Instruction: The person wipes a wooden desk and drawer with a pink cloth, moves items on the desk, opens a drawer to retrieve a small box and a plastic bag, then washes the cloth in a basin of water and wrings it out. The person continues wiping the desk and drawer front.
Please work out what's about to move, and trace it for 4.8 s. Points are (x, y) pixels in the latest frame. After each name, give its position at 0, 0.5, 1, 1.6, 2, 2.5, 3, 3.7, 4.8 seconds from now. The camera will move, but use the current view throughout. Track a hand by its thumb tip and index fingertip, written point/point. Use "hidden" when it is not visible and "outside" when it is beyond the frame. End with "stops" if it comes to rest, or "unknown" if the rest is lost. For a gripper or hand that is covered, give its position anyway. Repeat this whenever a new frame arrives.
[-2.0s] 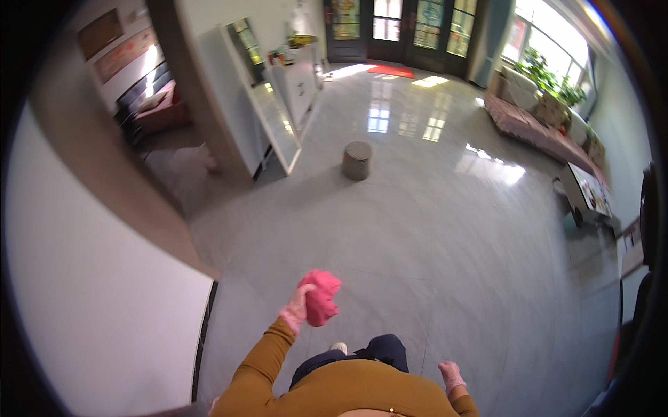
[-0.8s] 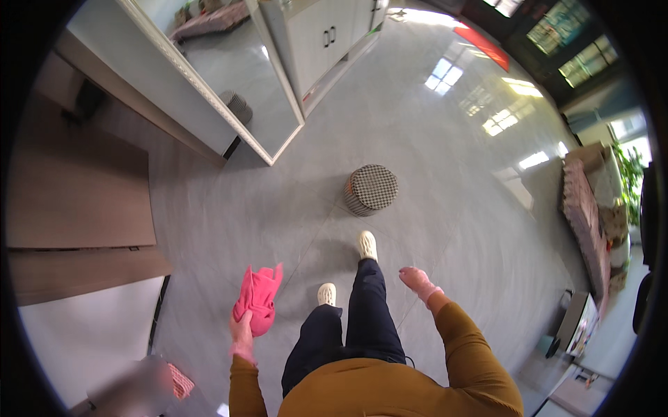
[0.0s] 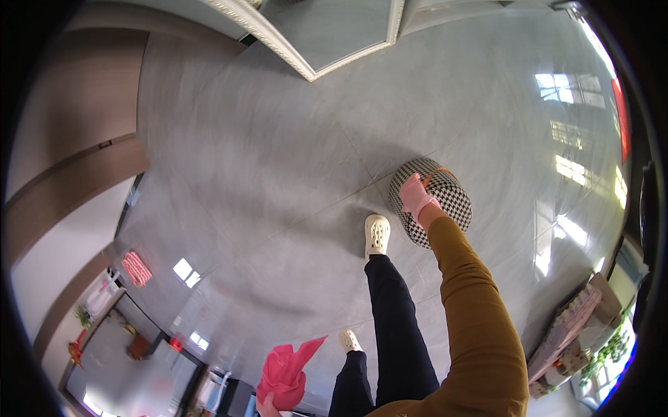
pink cloth: (285, 374) (287, 385) (308, 400) (247, 387) (213, 382) (186, 375) (176, 365) (109, 313) (58, 263)
round houndstooth stool with strap handle: (432, 201) (424, 196) (378, 268) (194, 319) (153, 325) (126, 333) (104, 324) (77, 304) (52, 234)
left hand: (269, 394)/(266, 385) (278, 398)/(275, 390) (297, 402)/(294, 399) (251, 397)/(253, 392) (256, 391)/(257, 389) (187, 380)/(190, 379) (171, 361)/(172, 358) (108, 319)/(110, 317) (57, 263)/(56, 259)
right hand: (409, 205)/(407, 193) (470, 239)/(473, 238) (407, 260)/(410, 258) (192, 298)/(193, 302) (144, 305)/(146, 307) (114, 314)/(117, 317) (98, 310)/(101, 312) (71, 291)/(74, 293) (45, 222)/(47, 225)

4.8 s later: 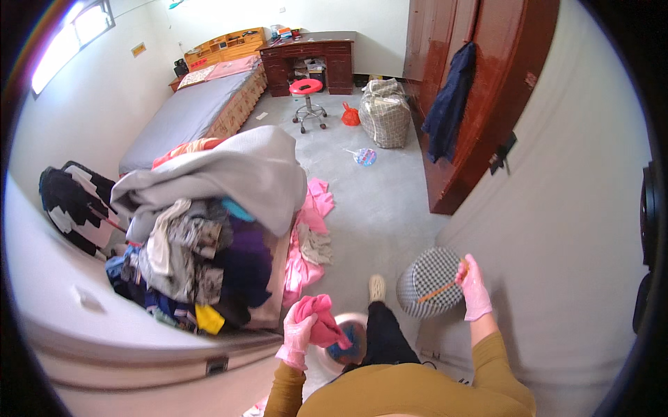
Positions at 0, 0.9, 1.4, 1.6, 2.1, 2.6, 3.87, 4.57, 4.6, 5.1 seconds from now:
pink cloth: (318, 321) (289, 149) (272, 102) (265, 103) (237, 119) (234, 69) (258, 67) (273, 76) (273, 77) (277, 81)
round houndstooth stool with strap handle: (431, 283) (414, 187) (372, 120) (360, 112) (339, 106) (311, 102) (274, 112) (294, 90) stops
left hand: (316, 316)/(309, 298) (285, 147)/(279, 142) (267, 100)/(263, 99) (255, 102)/(251, 104) (227, 115)/(224, 118) (229, 67)/(228, 69) (256, 63)/(257, 64) (270, 72)/(271, 74) (271, 72)/(271, 74) (274, 78)/(275, 80)
right hand: (469, 255)/(464, 266) (441, 166)/(439, 172) (401, 110)/(399, 115) (382, 102)/(383, 106) (355, 106)/(356, 106) (322, 107)/(322, 108) (261, 114)/(261, 117) (307, 93)/(315, 91) (307, 93)/(316, 91) (322, 100)/(332, 103)

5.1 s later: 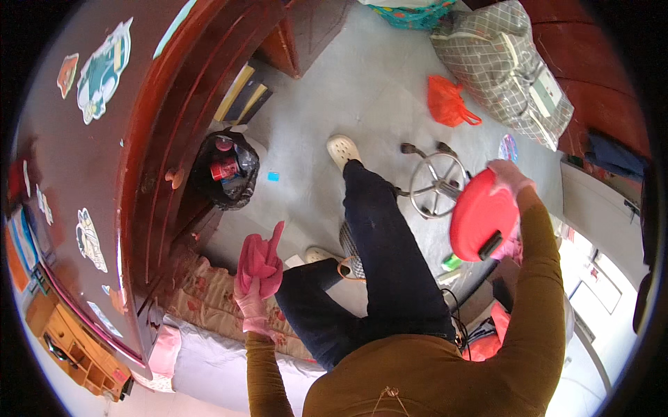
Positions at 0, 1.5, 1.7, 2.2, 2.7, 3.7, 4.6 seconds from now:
pink cloth: (260, 264) (310, 260) (312, 265) (307, 225) outside outside outside
red rolling stool: (482, 214) (497, 204) stops
left hand: (256, 276)/(242, 267) (316, 292)/(288, 267) (277, 295)/(266, 272) (298, 234)/(289, 203) (162, 285)/(135, 294) (111, 322)/(85, 314) (109, 332)/(86, 324)
right hand: (491, 195)/(486, 167) (323, 254)/(310, 249) (319, 245)/(305, 248) (329, 260)/(311, 244) outside outside outside

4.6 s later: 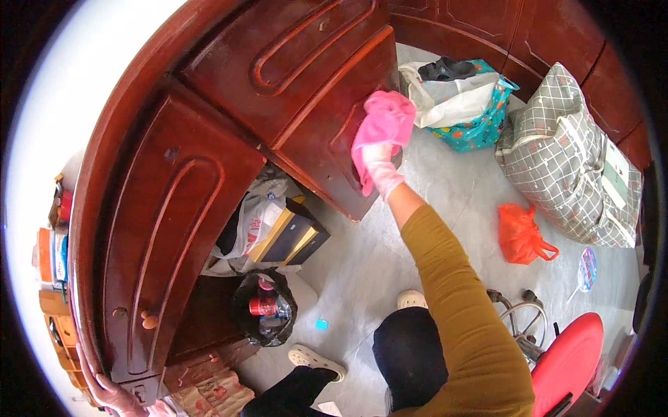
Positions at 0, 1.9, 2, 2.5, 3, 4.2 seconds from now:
pink cloth: (383, 128) (374, 197) (366, 208) (310, 204) (351, 112) (344, 85)
left hand: (91, 371)/(77, 351) (78, 375)/(68, 362) (79, 377)/(68, 362) (87, 370)/(76, 347) (89, 369)/(76, 347) (87, 378)/(81, 361)
right hand: (362, 122)/(369, 112) (370, 189)/(367, 184) (363, 197)/(358, 193) (316, 179)/(295, 181) (326, 120)/(330, 97) (341, 70)/(349, 55)

